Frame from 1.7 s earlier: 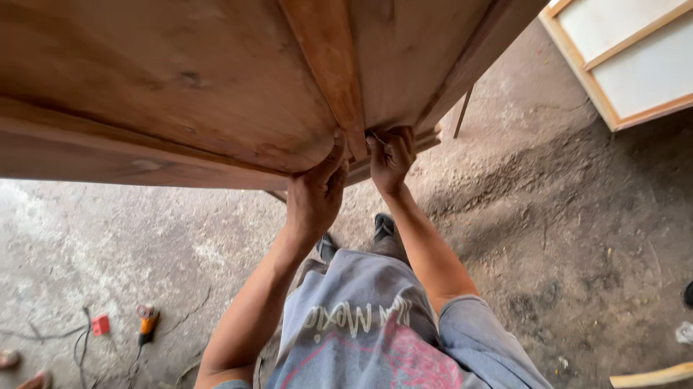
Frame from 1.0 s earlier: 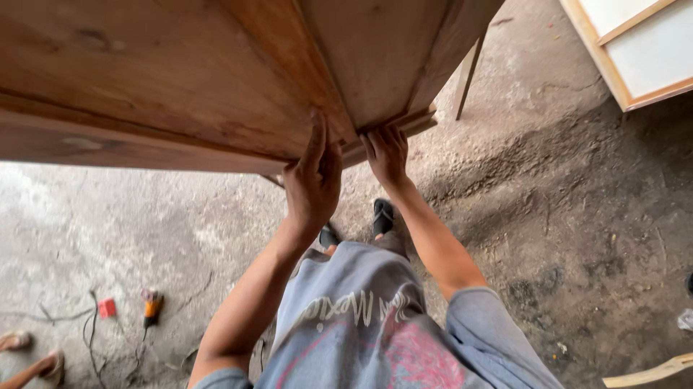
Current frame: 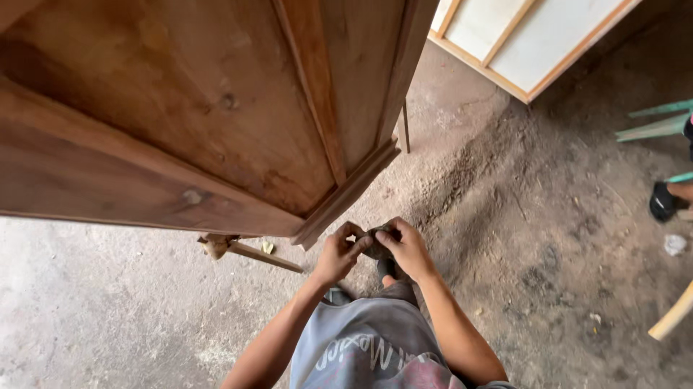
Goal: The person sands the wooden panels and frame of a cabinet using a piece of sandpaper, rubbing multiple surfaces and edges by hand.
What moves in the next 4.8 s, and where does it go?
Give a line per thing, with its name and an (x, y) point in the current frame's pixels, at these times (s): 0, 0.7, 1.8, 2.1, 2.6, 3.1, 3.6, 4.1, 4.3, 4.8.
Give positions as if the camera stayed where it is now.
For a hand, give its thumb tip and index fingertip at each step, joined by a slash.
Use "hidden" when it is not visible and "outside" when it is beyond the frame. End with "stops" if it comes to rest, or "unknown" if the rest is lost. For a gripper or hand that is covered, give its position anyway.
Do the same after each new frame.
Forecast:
folded gray sandpaper: (376, 242) (398, 226) (419, 209) (406, 226) (401, 201) (402, 202) (384, 189) (341, 190) (341, 187) (350, 201)
left hand: (369, 242)/(367, 240) (388, 222)/(382, 223) (377, 212)/(380, 200) (384, 235)/(380, 225) (381, 222)/(371, 210) (396, 200)/(395, 191) (372, 194)/(369, 186) (323, 195)/(324, 195) (325, 192)/(322, 187) (332, 205)/(333, 198)
right hand: (376, 237)/(380, 236) (393, 230)/(386, 228) (423, 213)/(418, 195) (410, 232)/(401, 219) (405, 206)/(400, 193) (402, 210)/(392, 209) (386, 195)/(376, 191) (346, 194)/(340, 191) (346, 190)/(337, 186) (354, 204)/(351, 200)

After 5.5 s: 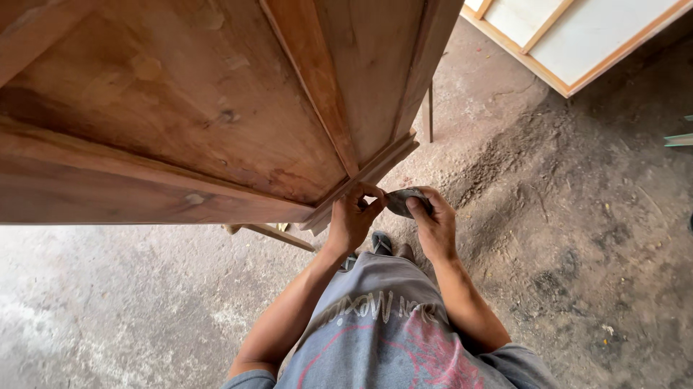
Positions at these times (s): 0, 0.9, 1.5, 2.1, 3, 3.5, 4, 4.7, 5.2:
folded gray sandpaper: (404, 201) (400, 218) (351, 169) (339, 139) (342, 157) (292, 67) (226, 7) outside (219, 27)
left hand: (385, 199)/(380, 199) (378, 217)/(379, 210) (326, 164)/(323, 155) (322, 164)/(322, 149) (328, 154)/(325, 150) (237, 112)/(221, 94) (134, 94)/(99, 89) (156, 87)/(133, 72) (182, 99)/(147, 79)
right hand: (411, 200)/(407, 192) (406, 230)/(403, 215) (350, 173)/(345, 166) (354, 140)/(349, 132) (341, 157)/(352, 141) (282, 55)/(297, 66) outside outside outside

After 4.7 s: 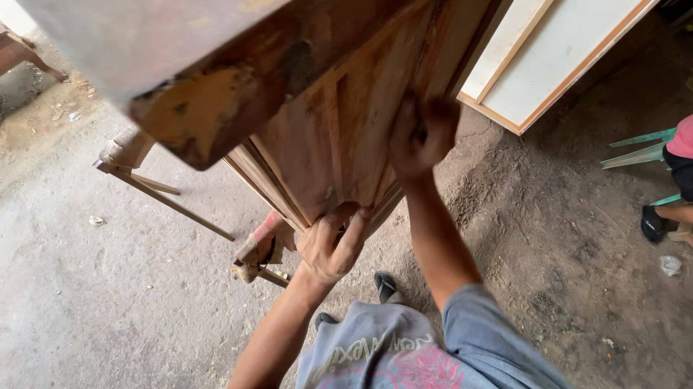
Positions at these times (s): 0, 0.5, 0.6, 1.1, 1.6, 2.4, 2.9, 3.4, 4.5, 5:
folded gray sandpaper: (419, 130) (401, 151) (413, 115) (403, 141) (413, 89) (439, 52) (394, 154) (394, 187) (421, 238) (449, 248)
left hand: (359, 215)/(366, 207) (365, 221)/(358, 210) (367, 223)/(364, 210) (363, 195)/(344, 189) (347, 195)/(360, 191) (354, 198)/(359, 199) (354, 202)/(363, 202) (354, 200)/(364, 192) (431, 255)/(422, 223) (428, 262)/(419, 252)
right hand: (414, 105)/(419, 111) (396, 115)/(400, 121) (402, 108)/(407, 114) (393, 128)/(398, 135) (411, 54)/(416, 81) (436, 24)/(438, 46) (389, 113)/(394, 131) (386, 173)/(394, 179) (434, 237)/(438, 224) (449, 251)/(452, 233)

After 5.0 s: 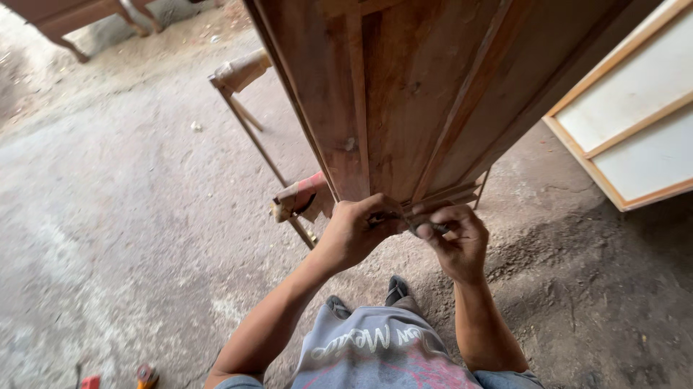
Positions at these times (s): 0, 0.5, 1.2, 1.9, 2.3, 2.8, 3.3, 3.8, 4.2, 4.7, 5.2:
folded gray sandpaper: (424, 225) (444, 101) (416, 40) (416, 48) (412, 43) (449, 59) (428, 46) (435, 58) (443, 51) (447, 86) (417, 47)
small curled sandpaper scrap: (376, 219) (318, 145) (306, 99) (309, 108) (303, 107) (302, 104) (292, 114) (298, 108) (301, 107) (300, 107) (308, 112)
left hand: (401, 226)/(399, 216) (358, 127)/(335, 105) (361, 90)/(278, 36) (354, 90)/(282, 39) (353, 94)/(276, 43) (350, 92)/(275, 40) (338, 100)/(269, 59) (343, 95)/(274, 48) (343, 94)/(275, 49) (342, 92)/(280, 52) (349, 104)/(289, 41)
right hand: (424, 229)/(434, 216) (443, 123)/(437, 103) (403, 50)/(417, 23) (400, 59)/(417, 24) (399, 47)/(425, 4) (423, 87)/(447, 52) (407, 64)/(426, 31) (422, 52)/(433, 27) (425, 56)/(441, 22) (436, 104)/(446, 78) (391, 77)/(403, 47)

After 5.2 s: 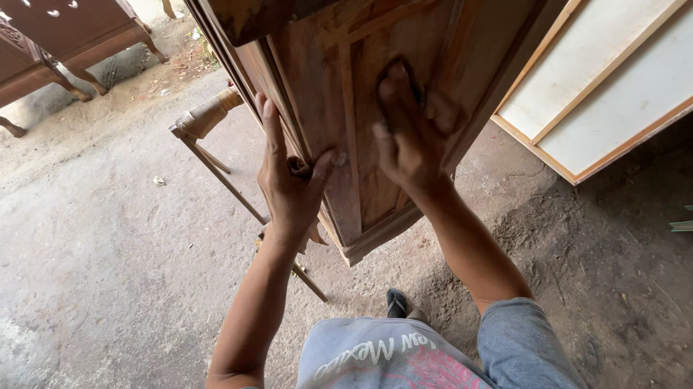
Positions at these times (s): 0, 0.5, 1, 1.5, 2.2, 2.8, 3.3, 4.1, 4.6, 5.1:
folded gray sandpaper: (398, 84) (378, 74) (384, 101) (390, 72) (405, 230) (434, 255) (411, 256) (391, 255) (381, 156) (379, 157)
small curled sandpaper scrap: (299, 168) (296, 169) (295, 173) (300, 177) (361, 234) (397, 269) (380, 275) (347, 265) (307, 197) (313, 201)
left hand: (338, 150)/(268, 102) (335, 148)/(261, 104) (335, 148)/(267, 104) (340, 158)/(275, 116) (337, 257)/(341, 248) (420, 257)/(416, 245) (400, 259)/(392, 257) (370, 254)/(365, 244) (341, 188)/(289, 150) (340, 191)/(296, 153)
right hand: (377, 116)/(384, 86) (357, 97)/(367, 65) (356, 104)/(370, 80) (368, 99)/(373, 70) (403, 238)/(396, 228) (432, 259)/(433, 250) (405, 263)/(404, 251) (387, 253)/(389, 248) (371, 153)/(379, 154) (372, 153)/(379, 152)

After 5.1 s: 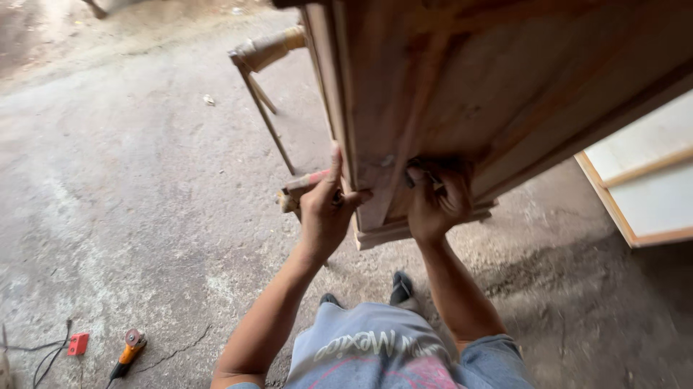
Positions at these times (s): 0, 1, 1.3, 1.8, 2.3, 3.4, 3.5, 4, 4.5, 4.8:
folded gray sandpaper: (420, 175) (425, 171) (424, 171) (421, 179) (424, 174) (437, 156) (472, 119) (446, 139) (441, 133) (440, 138)
left hand: (368, 194)/(335, 145) (373, 190)/(345, 139) (374, 184)/(346, 134) (378, 180)/(347, 132) (377, 182)/(345, 134) (370, 182)/(343, 137) stops
right hand: (414, 168)/(421, 171) (421, 159)/(425, 169) (423, 160)/(428, 174) (416, 168)/(426, 188) (416, 161)/(425, 173) (424, 139)/(433, 149) (452, 111)/(463, 118) (437, 128)/(450, 143) (432, 115)/(452, 146) (428, 118)/(446, 148)

